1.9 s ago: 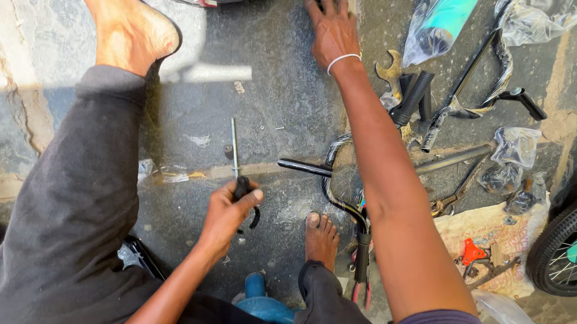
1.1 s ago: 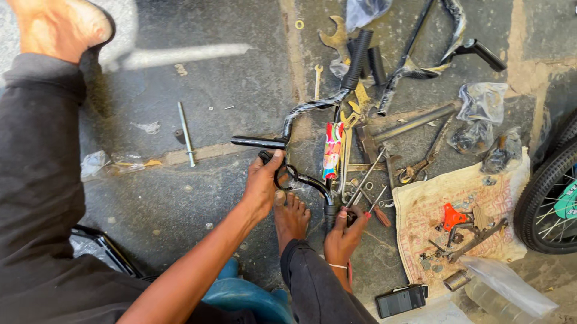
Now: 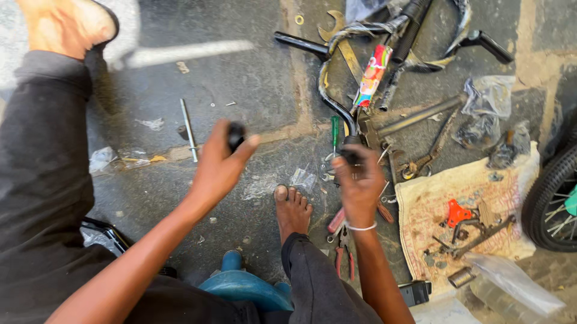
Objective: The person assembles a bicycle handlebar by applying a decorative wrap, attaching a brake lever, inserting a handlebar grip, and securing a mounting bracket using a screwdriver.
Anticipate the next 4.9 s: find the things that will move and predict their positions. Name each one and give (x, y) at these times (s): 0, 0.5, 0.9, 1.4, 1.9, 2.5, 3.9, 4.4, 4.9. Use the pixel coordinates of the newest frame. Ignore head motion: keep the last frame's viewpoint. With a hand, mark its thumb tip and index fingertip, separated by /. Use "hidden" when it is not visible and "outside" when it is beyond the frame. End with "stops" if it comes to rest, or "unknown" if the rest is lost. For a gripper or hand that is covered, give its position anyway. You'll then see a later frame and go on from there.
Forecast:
black plastic clamp bracket: (235, 137) (199, 158) (185, 164) outside outside (214, 121) (239, 117) (239, 104) (257, 109)
small black ring spacer: (350, 157) (249, 145) (230, 147) (258, 189) (258, 189) (254, 119) (265, 106) stops
left hand: (256, 145)/(242, 139) (216, 163)/(207, 146) (202, 157)/(194, 143) outside (220, 150)/(214, 137) (219, 136)/(214, 113) (242, 125)/(237, 107) (244, 115)/(237, 100) (253, 121)/(250, 108)
right hand: (335, 161)/(345, 151) (274, 151)/(278, 139) (250, 139)/(278, 119) (332, 198)/(338, 190) (307, 164)/(312, 153) (251, 134)/(255, 108) (274, 139)/(278, 120) (258, 119)/(267, 97) (266, 120)/(263, 98)

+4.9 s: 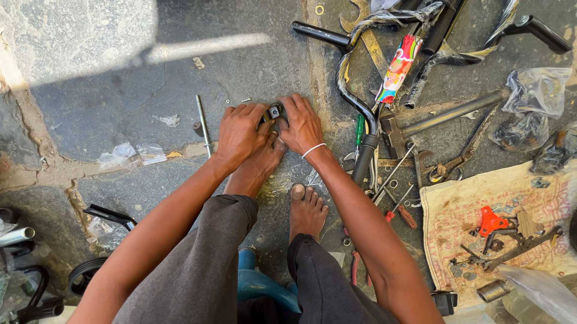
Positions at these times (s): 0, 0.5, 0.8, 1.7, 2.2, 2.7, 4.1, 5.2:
black plastic clamp bracket: (271, 113) (274, 112) (273, 109) (276, 117) (279, 125) (279, 125) hidden hidden
pink-handled pliers: (359, 264) (359, 264) (359, 264) (359, 264) (359, 264) (359, 264) (421, 285) (317, 158)
long steel nail: hidden hidden hidden hidden (334, 154) (292, 139) (255, 114) (270, 113)
left hand: (269, 123)/(266, 109) (275, 122)/(267, 108) (277, 123)/(264, 98) (264, 124)/(256, 118) (331, 162)/(343, 151) (298, 147)/(300, 143) (262, 120)/(264, 116) (273, 121)/(273, 114)
right hand: (283, 120)/(280, 96) (285, 177)/(292, 155) (363, 211)/(366, 207) (423, 181)/(429, 171) (356, 167)/(351, 164) (321, 214)/(318, 209) (412, 275)/(408, 267) (301, 197)/(316, 178)

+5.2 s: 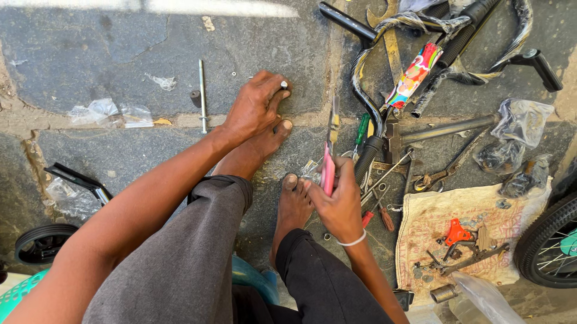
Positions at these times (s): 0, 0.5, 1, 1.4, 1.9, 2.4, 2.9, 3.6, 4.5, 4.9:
black plastic clamp bracket: hidden hidden hidden hidden (281, 80) (279, 84) (277, 87) (276, 90) (255, 118) (232, 156)
pink-handled pliers: (331, 144) (311, 115) (297, 98) (334, 129) (335, 111) (304, 93) (322, 89) (310, 109) (334, 139) (313, 110)
long steel nail: (284, 86) (287, 93) (291, 88) (295, 83) (272, 74) (283, 81) (288, 86) (291, 87) (273, 123) (264, 142)
left hand: (286, 95)/(287, 87) (279, 104)/(285, 89) (282, 103)/(288, 84) (282, 108)/(289, 88) (277, 80)/(280, 74) (280, 90)/(283, 81) (277, 100)/(272, 79) (276, 99)/(272, 87) (273, 120)/(282, 116) (243, 150)/(262, 152)
right hand: (307, 182)/(325, 164) (303, 147)/(326, 116) (298, 139)/(325, 109) (302, 130)/(331, 103) (306, 138)/(338, 117) (293, 128)/(321, 103) (301, 128)/(337, 101) (297, 130)/(322, 108) (319, 160)/(318, 137) (290, 148)/(280, 128)

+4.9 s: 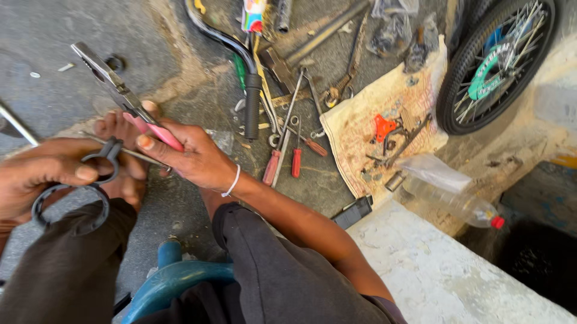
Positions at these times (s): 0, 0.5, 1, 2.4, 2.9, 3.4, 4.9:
black plastic clamp bracket: (88, 183) (91, 148) (82, 133) (71, 125) (66, 127) (49, 138) (86, 117)
pink-handled pliers: (124, 96) (193, 91) (199, 96) stops
long steel nail: (126, 151) (107, 124) (94, 108) (74, 97) (85, 132) (87, 147) (117, 120)
left hand: (99, 171)/(133, 162) (85, 138)/(88, 122) (78, 135)/(74, 116) (50, 101)/(50, 84) (93, 128)/(76, 103) (80, 133)/(67, 107) (109, 122)/(88, 89)
right hand: (147, 145)/(136, 128) (192, 138)/(202, 123) (197, 169)/(203, 159) (231, 161)/(232, 145) (212, 143)/(212, 120) (189, 168)/(197, 154) (237, 147)/(245, 132)

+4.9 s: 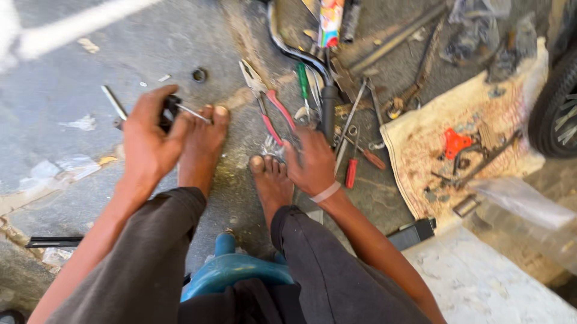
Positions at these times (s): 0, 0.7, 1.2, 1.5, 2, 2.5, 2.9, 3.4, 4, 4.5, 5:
black plastic clamp bracket: (169, 111) (156, 90) (158, 97) (161, 98) (152, 22) (159, 78) (165, 120) (200, 114) (199, 117) (39, 141) (81, 194)
small black ring spacer: (199, 76) (199, 76) (199, 76) (199, 76) (199, 76) (199, 76) (199, 76) (220, 104) hidden hidden hidden
black handlebar with colorful wrap: (325, 22) (325, 22) (325, 22) (325, 22) (325, 22) (325, 22) (325, 22) (325, 22) (325, 22) (317, 5) (275, 68)
pink-handled pliers: (265, 97) (250, 144) (223, 117) (217, 118) (202, 90) (267, 111) (271, 101) stops
long steel nail: (192, 112) (150, 93) (152, 102) (144, 104) (141, 43) (234, 50) (208, 50) (208, 50) (208, 50) (208, 50) hidden
left hand: (185, 116)/(172, 88) (171, 95)/(159, 67) (175, 105)/(170, 95) (177, 107)/(170, 96) (170, 48)/(176, 33) (163, 64)/(149, 46) (166, 107)/(161, 82) (199, 121)/(201, 106) (194, 103)/(197, 101) (210, 140)/(210, 118) outside
right hand: (290, 142)/(299, 128) (259, 173)/(254, 161) (262, 147)/(246, 114) (268, 139)/(241, 110) (227, 139)/(233, 119) (256, 136)/(271, 122) (204, 102)/(203, 72) (217, 116)/(224, 102) (230, 127)/(229, 109) outside unknown

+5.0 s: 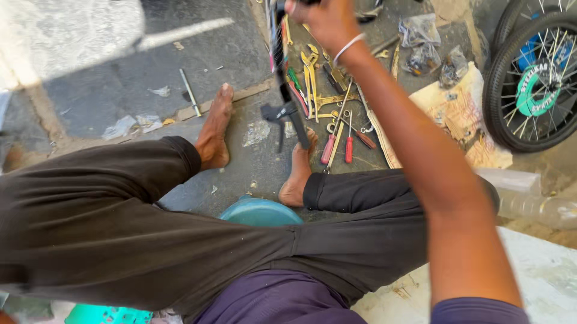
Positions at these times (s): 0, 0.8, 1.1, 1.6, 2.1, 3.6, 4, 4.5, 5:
black plastic clamp bracket: (170, 133) (229, 175) (238, 178) (253, 169) (279, 142) (286, 132) (292, 134) (285, 142) (279, 147)
black handlebar with colorful wrap: (286, 80) (258, 129) stops
pink-handled pliers: (286, 99) (286, 99) (286, 99) (286, 99) (286, 99) (286, 99) (298, 87) (308, 114) (279, 147)
left hand: (187, 182)/(174, 165) (214, 169)/(227, 174) (225, 177)/(228, 167) (245, 153)/(249, 153) (272, 140)/(279, 137) (281, 127)/(287, 123) (282, 126)/(288, 120) (273, 124)/(284, 123) (267, 126)/(278, 123)

